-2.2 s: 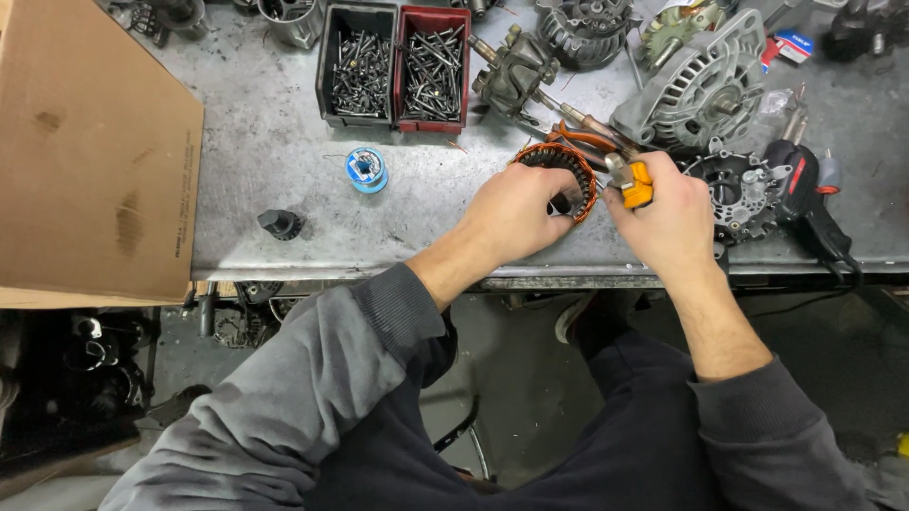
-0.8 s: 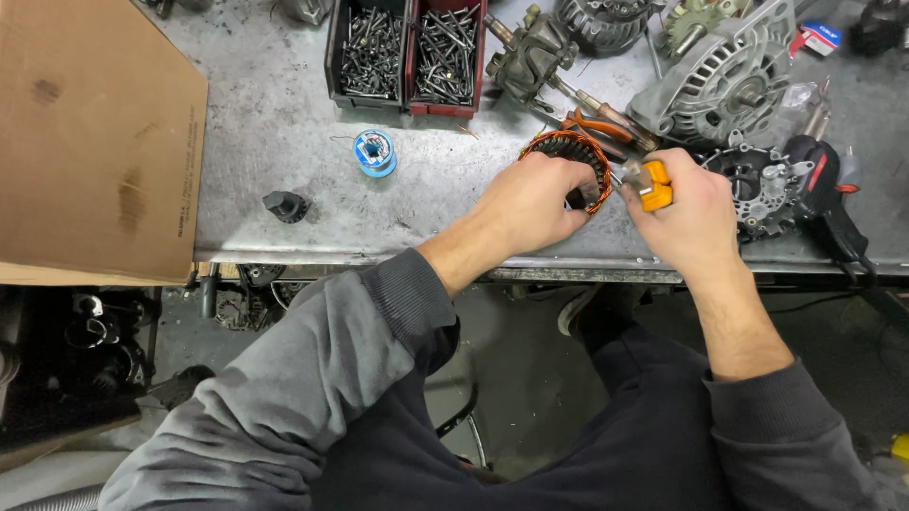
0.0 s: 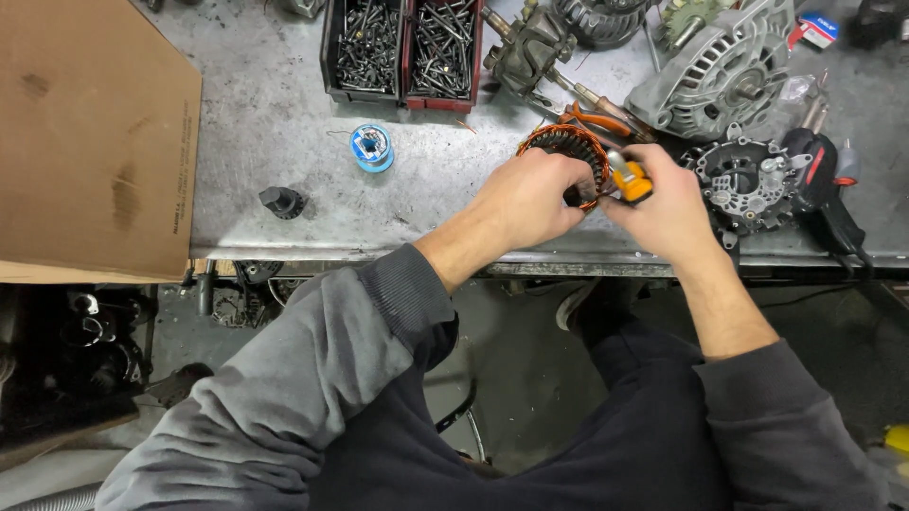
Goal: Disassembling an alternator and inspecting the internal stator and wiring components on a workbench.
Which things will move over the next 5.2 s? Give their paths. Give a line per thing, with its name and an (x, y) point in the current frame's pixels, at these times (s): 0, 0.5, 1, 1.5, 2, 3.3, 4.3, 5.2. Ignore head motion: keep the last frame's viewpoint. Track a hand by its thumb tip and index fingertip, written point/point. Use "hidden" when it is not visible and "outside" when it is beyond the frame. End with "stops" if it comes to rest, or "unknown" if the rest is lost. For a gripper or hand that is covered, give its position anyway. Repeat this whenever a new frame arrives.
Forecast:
copper-wound stator ring: (564, 168) (571, 173) (576, 165) (574, 166) (574, 164) (585, 169) stops
yellow-handled cutting pliers: (631, 180) (633, 183) (639, 199) (622, 188) (614, 181) (662, 153) (643, 164) (654, 166)
left hand: (575, 214)/(584, 198) (560, 203)/(568, 183) (552, 199)/(565, 167) (555, 205)/(566, 176) (559, 211)/(576, 154) (608, 161)/(615, 146) (600, 132)/(605, 117) (606, 150)/(610, 130)
right hand: (602, 203)/(622, 157) (603, 206)/(622, 162) (598, 206)/(630, 177) (586, 199)/(614, 166) (584, 206)/(615, 160) (620, 170)/(639, 125) (617, 178)/(645, 132) (610, 174)/(639, 143)

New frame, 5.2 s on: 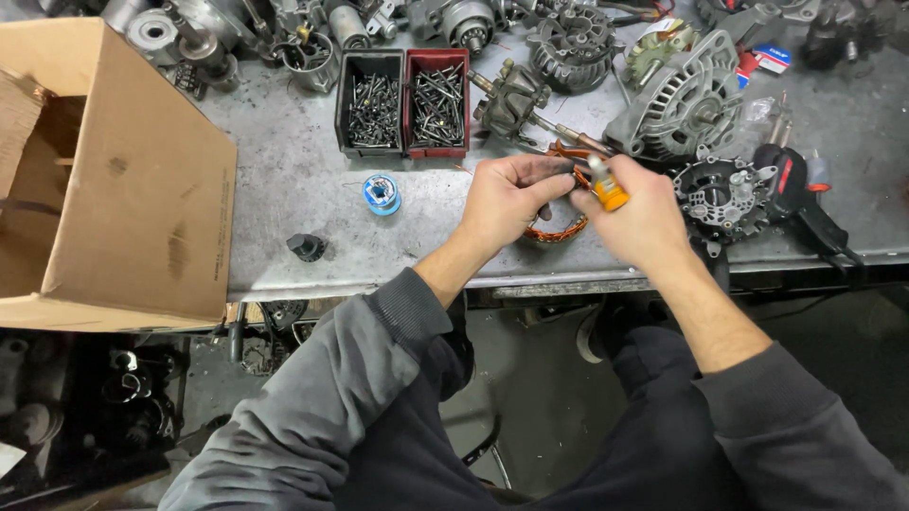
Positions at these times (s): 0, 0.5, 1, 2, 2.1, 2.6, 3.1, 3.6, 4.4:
yellow-handled cutting pliers: (609, 192) (626, 196) (601, 205) (592, 206) (598, 204) (597, 204) (586, 206) (584, 214) (594, 228)
left hand: (567, 182)/(570, 166) (576, 214)/(574, 181) (542, 204)/(554, 168) (533, 220)/(547, 191) (531, 220)/(548, 192) (536, 223)/(550, 194) (536, 225)/(550, 201) (533, 225)/(548, 201) (528, 223)/(547, 200)
right hand: (573, 202)/(594, 175) (584, 205)/(594, 186) (580, 214)/(593, 180) (577, 218)/(586, 184) (578, 214)/(589, 181) (574, 210)/(588, 180) (558, 214)/(576, 180) (560, 232)/(577, 186) (564, 234)/(589, 192)

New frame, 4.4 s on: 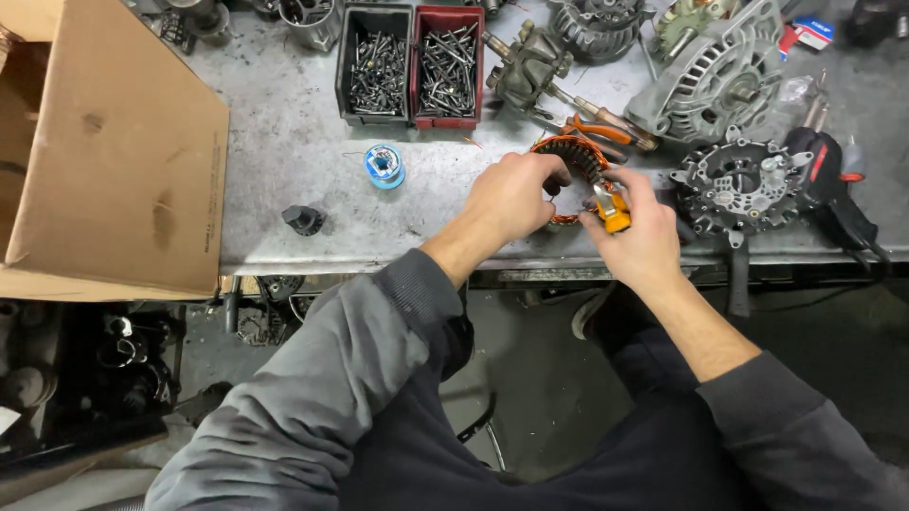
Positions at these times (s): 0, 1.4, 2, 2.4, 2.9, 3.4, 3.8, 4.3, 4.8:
yellow-handled cutting pliers: (614, 213) (685, 197) (676, 197) (721, 174) (656, 184) (644, 188) (636, 196) (640, 193) (669, 185)
left hand: (542, 205)/(564, 180) (554, 208)/(566, 172) (574, 152)/(547, 129) (574, 156)/(577, 141) (598, 166)/(594, 136) (599, 176)/(595, 138) (596, 181)/(594, 144) (595, 179)/(594, 145) (557, 180)/(560, 164)
right hand: (581, 219)/(611, 173) (665, 210)/(696, 170) (652, 203)/(686, 167) (679, 186)/(737, 153) (641, 204)/(664, 153) (636, 210)/(648, 159) (638, 214)/(642, 169) (606, 201)/(631, 167) (634, 191)/(665, 158)

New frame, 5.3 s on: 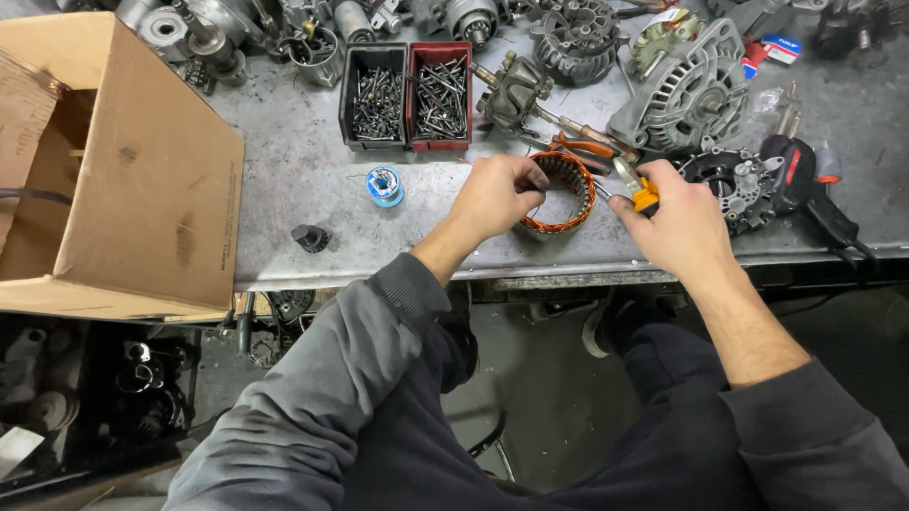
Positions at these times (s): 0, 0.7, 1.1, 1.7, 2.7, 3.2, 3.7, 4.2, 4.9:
yellow-handled cutting pliers: (643, 197) (645, 197) (643, 217) (654, 224) (632, 228) (633, 230) (628, 226) (628, 209) (615, 205)
left hand: (538, 199)/(542, 186) (533, 222)/(534, 204) (541, 225)/(527, 228) (534, 230)/(530, 223) (529, 205)/(526, 197) (524, 224)/(523, 199) (531, 181)/(534, 160) (574, 187)/(577, 173) (580, 191)/(586, 174)
right hand: (613, 202)/(639, 176) (613, 205)/(638, 178) (617, 223)/(638, 197) (627, 230)/(647, 206) (604, 240)/(609, 220) (604, 242)/(614, 232) (604, 243)/(616, 216) (613, 220)/(628, 183) (604, 222)/(617, 180)

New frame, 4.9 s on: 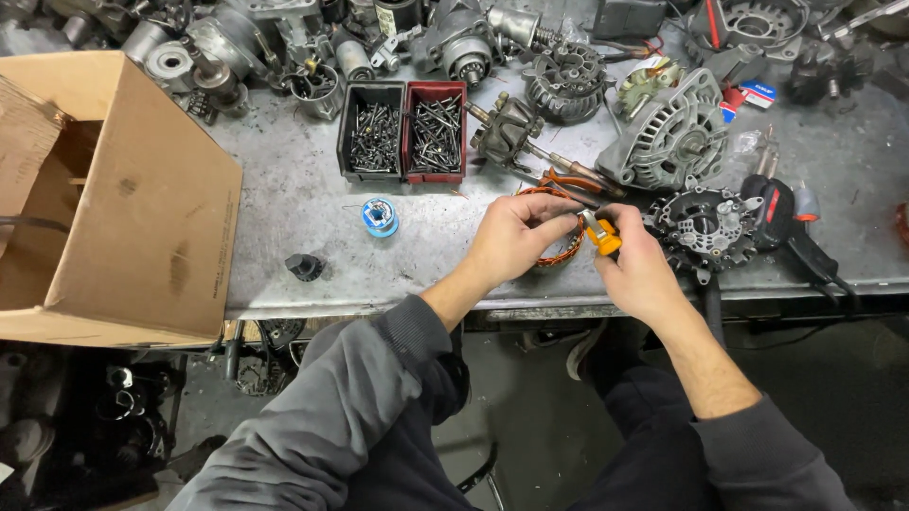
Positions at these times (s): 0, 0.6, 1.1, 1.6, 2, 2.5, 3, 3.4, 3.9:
left hand: (572, 224)/(577, 208) (569, 223)/(575, 206) (567, 220)/(574, 204) (566, 223)/(572, 208) (567, 225)/(570, 207) (568, 227)/(569, 202) (510, 208)/(509, 200) (510, 208)/(510, 194) (506, 212)/(501, 203)
right hand: (595, 253)/(606, 214) (592, 249)/(609, 219) (584, 252)/(605, 232) (582, 248)/(597, 224) (575, 250)/(594, 231) (564, 259)/(595, 251) (584, 255)/(606, 241) (587, 255)/(611, 240) (591, 255)/(616, 243)

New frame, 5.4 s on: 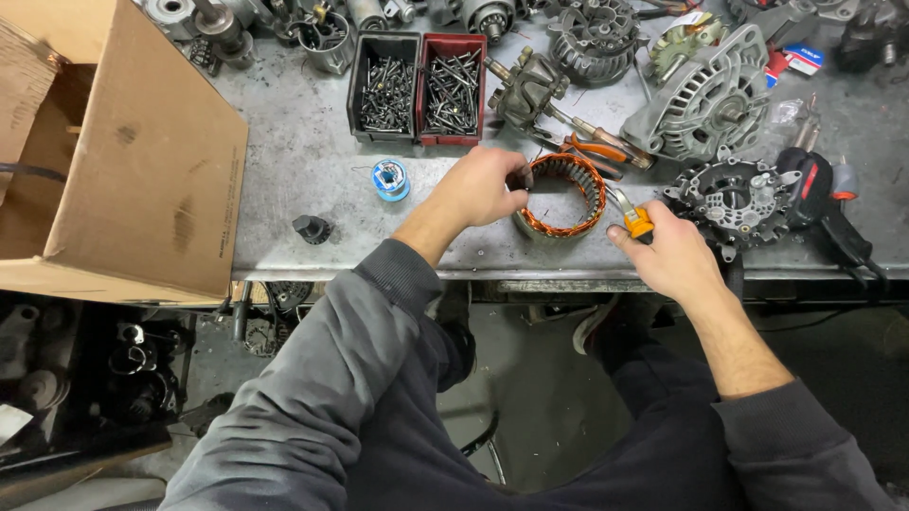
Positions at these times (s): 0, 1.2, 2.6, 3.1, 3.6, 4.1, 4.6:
yellow-handled cutting pliers: (638, 221) (635, 233) (637, 240) (634, 241) (636, 241) (629, 238) (622, 224)
left hand: (518, 197)/(523, 181) (521, 207)/(519, 200) (520, 213)/(519, 201) (520, 210)/(520, 197) (527, 205)/(524, 208) (525, 220)/(527, 208) (516, 216)/(532, 192)
right hand: (612, 233)/(641, 222) (609, 245)/(635, 233) (614, 256)/(637, 238) (612, 258)/(635, 242) (615, 258)/(640, 244) (620, 258)/(659, 235) (616, 251)/(646, 226)

